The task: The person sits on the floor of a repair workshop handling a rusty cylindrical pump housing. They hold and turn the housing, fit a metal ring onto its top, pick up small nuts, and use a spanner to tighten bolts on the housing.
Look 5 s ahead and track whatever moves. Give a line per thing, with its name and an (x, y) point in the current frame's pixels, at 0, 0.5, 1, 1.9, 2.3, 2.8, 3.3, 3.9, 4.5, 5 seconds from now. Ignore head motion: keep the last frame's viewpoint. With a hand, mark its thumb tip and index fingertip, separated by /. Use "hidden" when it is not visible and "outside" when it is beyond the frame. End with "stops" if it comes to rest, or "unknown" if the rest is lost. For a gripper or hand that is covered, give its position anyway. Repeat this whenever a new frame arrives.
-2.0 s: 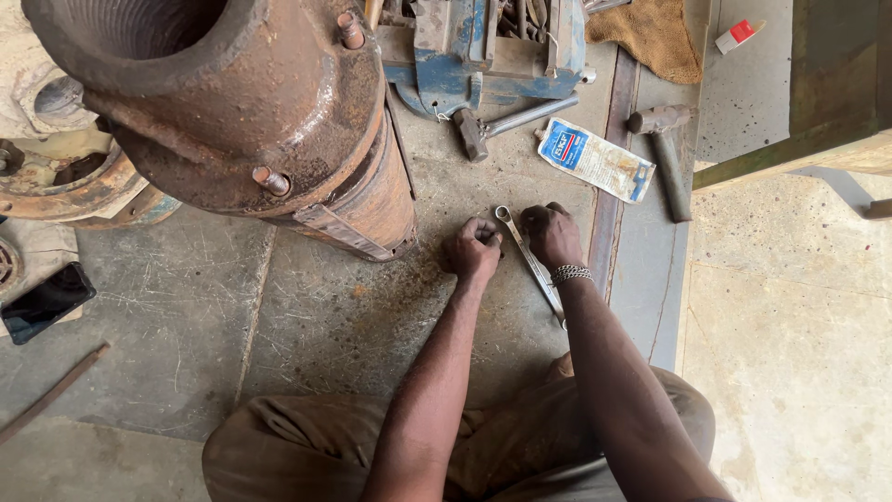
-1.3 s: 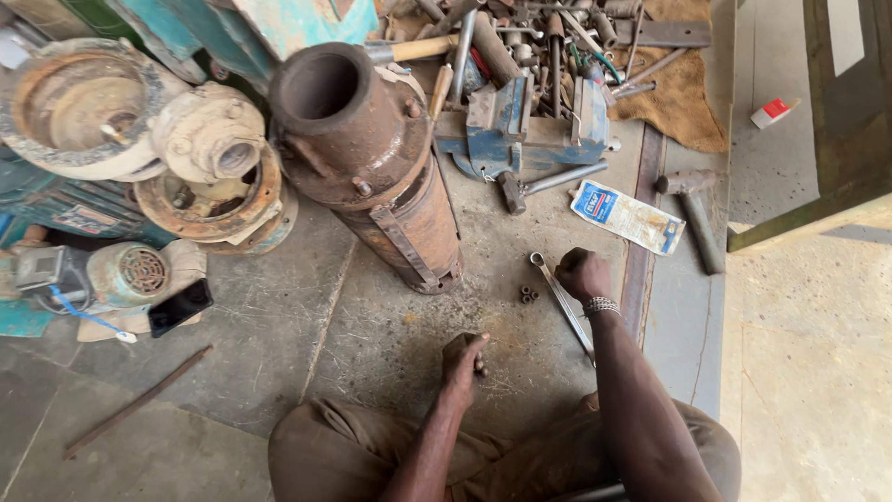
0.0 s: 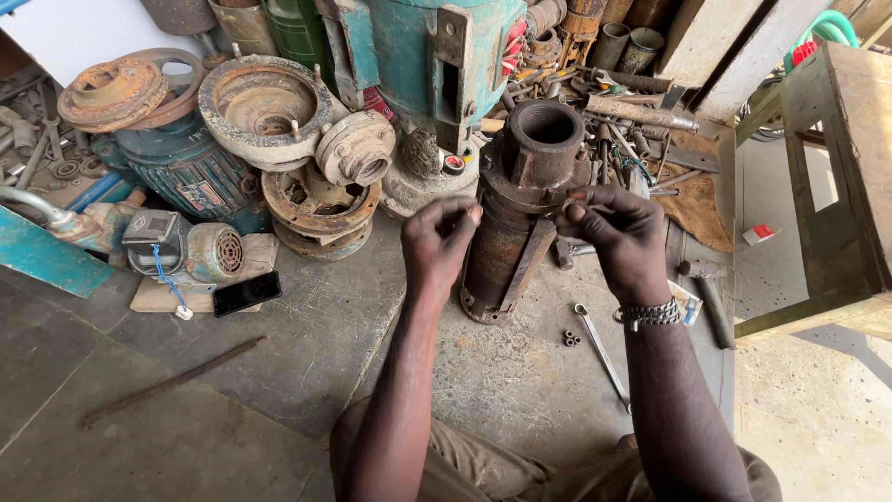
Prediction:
small metal washer: (569, 205) (565, 174) (568, 178) (570, 182) (570, 192) (573, 197) (580, 144) (600, 136) (595, 156) (630, 130)
left hand: (475, 214)/(472, 206) (488, 150)/(485, 145) (486, 168)/(476, 157) (536, 183)/(531, 184) (541, 184)/(525, 191) (540, 189)/(534, 185) (517, 209)/(514, 203) (464, 266)/(463, 263) (460, 332)/(461, 330) (465, 334)/(464, 333)
right hand: (578, 213)/(575, 201) (569, 180)/(570, 171) (572, 184)/(573, 174) (586, 185)/(588, 177) (580, 196)/(583, 188) (585, 199)/(587, 191) (585, 140)/(583, 142) (609, 129)/(606, 135) (599, 168)/(590, 156) (642, 130)/(634, 130)

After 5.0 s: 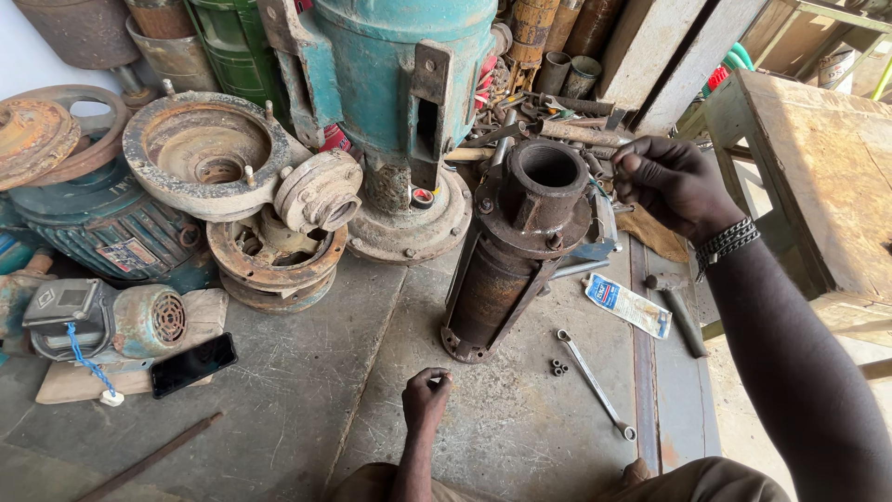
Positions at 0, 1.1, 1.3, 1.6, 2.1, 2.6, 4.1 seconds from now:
small metal washer: (615, 162) (592, 184) (592, 185) (590, 185) (587, 179) hidden hidden
right hand: (628, 162)/(618, 162) (588, 202)/(582, 175) (590, 205)/(577, 178) (589, 203)/(580, 183) (579, 195)/(564, 177) (579, 196)/(564, 176) (616, 178)/(595, 165)

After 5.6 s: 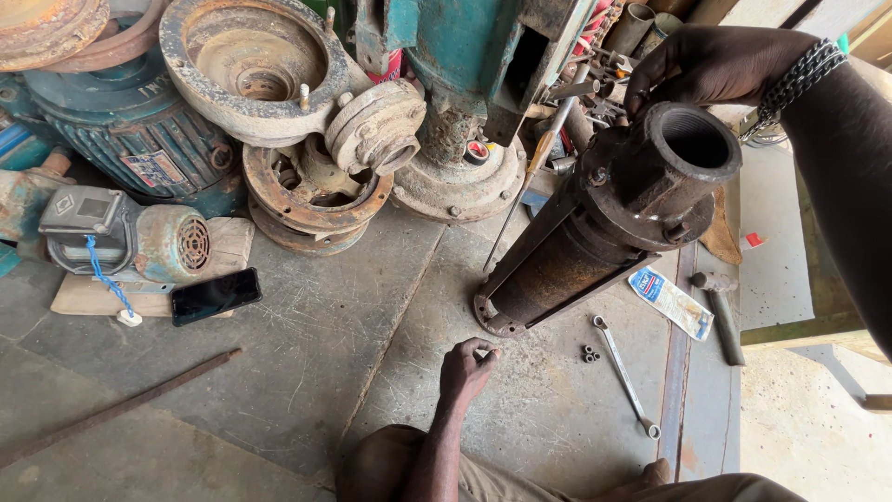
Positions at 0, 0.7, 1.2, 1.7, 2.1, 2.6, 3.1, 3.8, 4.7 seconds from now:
small hex nut: hidden hidden hidden hidden hidden (558, 131) (559, 148) (543, 140) (549, 139)
left hand: (500, 351)/(492, 352) (498, 350)/(491, 351) (485, 365)/(478, 356) (446, 376)/(438, 367) (495, 233)/(483, 223) (550, 146)/(544, 133) (551, 159)/(551, 143) (539, 155)/(535, 124) (552, 157)/(551, 52)
right hand: (652, 123)/(635, 117) (648, 128)/(633, 111) (629, 137)/(619, 129) (663, 179)/(665, 148) (600, 279)/(601, 244) (581, 311)/(591, 277) (582, 327)/(603, 279) stops

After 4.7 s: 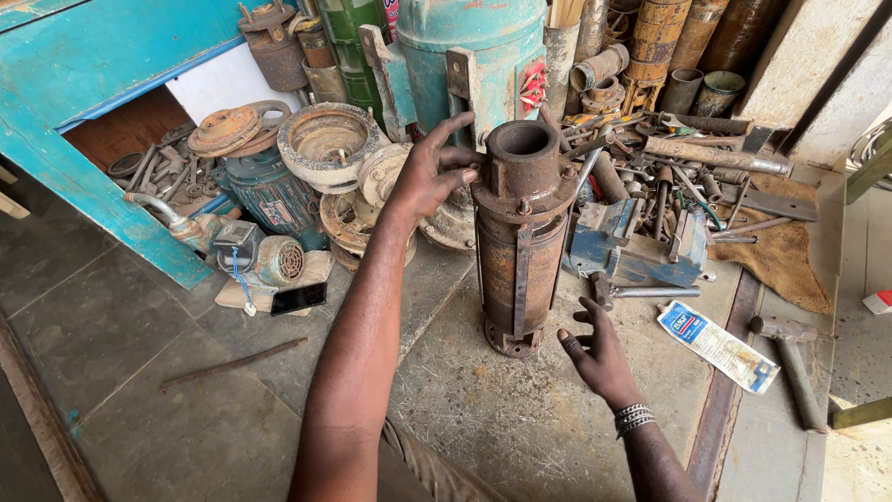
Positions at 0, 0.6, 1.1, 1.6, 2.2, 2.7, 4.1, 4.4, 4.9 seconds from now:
bunch of small nuts: (599, 385) (599, 385) (595, 384) (588, 345) (613, 330) (610, 331) (605, 335) stops
left hand: (483, 176)/(471, 106) (483, 179)/(464, 107) (478, 182)/(466, 115) (478, 182)/(471, 122) (479, 179)/(471, 114) (478, 178)/(463, 110) (479, 179)/(435, 89) (481, 177)/(451, 86) (479, 177)/(461, 113)
right hand: (560, 333)/(585, 298) (585, 348)/(621, 327) (576, 379)/(583, 362) (573, 338)/(571, 334) (626, 314)/(621, 315) (620, 315)/(615, 314) (610, 318)/(607, 317) stops

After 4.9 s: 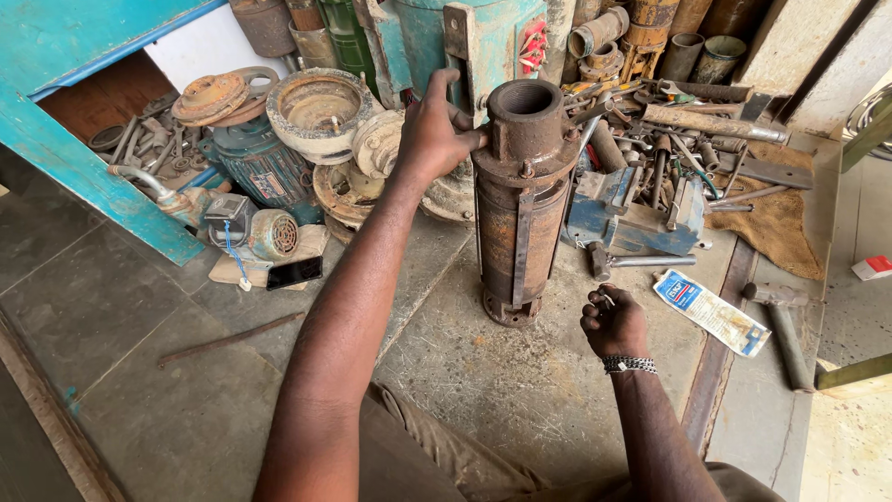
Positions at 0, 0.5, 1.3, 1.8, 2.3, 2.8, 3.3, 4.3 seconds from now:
left hand: (478, 143)/(459, 75) (470, 147)/(478, 105) (467, 148)/(467, 113) (464, 147)/(478, 77) (457, 145)/(482, 67) (473, 148)/(479, 78) (473, 146)/(470, 68) (528, 117)/(533, 112)
right hand: (609, 289)/(607, 287) (610, 290)/(608, 288) (610, 288)/(606, 287) (608, 289)/(605, 288) (607, 288)/(604, 289) (605, 289)/(602, 290) (605, 287)/(601, 288) (559, 182)/(566, 179)

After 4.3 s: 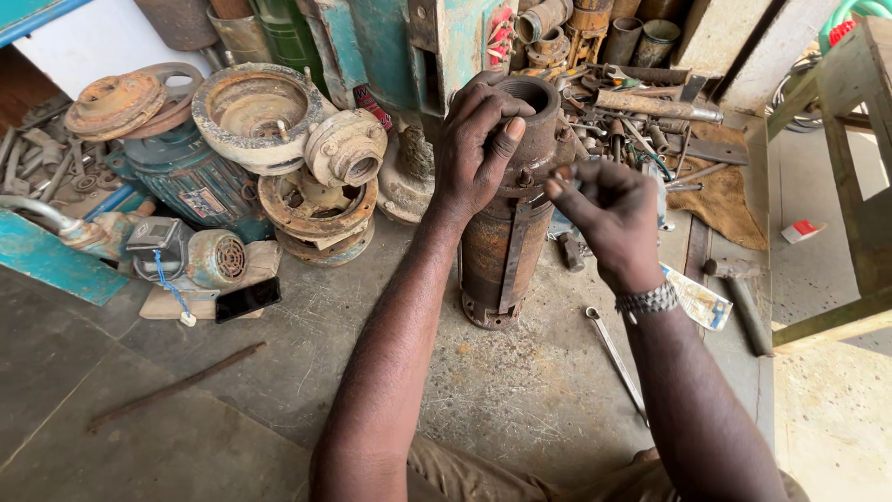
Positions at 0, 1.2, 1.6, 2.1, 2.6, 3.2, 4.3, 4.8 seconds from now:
small hex nut: (556, 177) (526, 167) (524, 163) (534, 163) (534, 163) (532, 164) (525, 170) (524, 172)
left hand: (523, 119)/(524, 112) (532, 217)/(525, 99) (540, 213)/(530, 106) (538, 204)/(529, 105) (542, 198)/(526, 105) (552, 211)/(526, 104) (547, 222)/(517, 101) (549, 221)/(515, 103)
right hand: (554, 186)/(560, 182) (524, 172)/(553, 159) (519, 166)/(555, 160) (520, 175)/(552, 160) (525, 179)/(549, 163) (535, 200)/(570, 167) (514, 229)/(546, 180) (504, 260)/(514, 235)

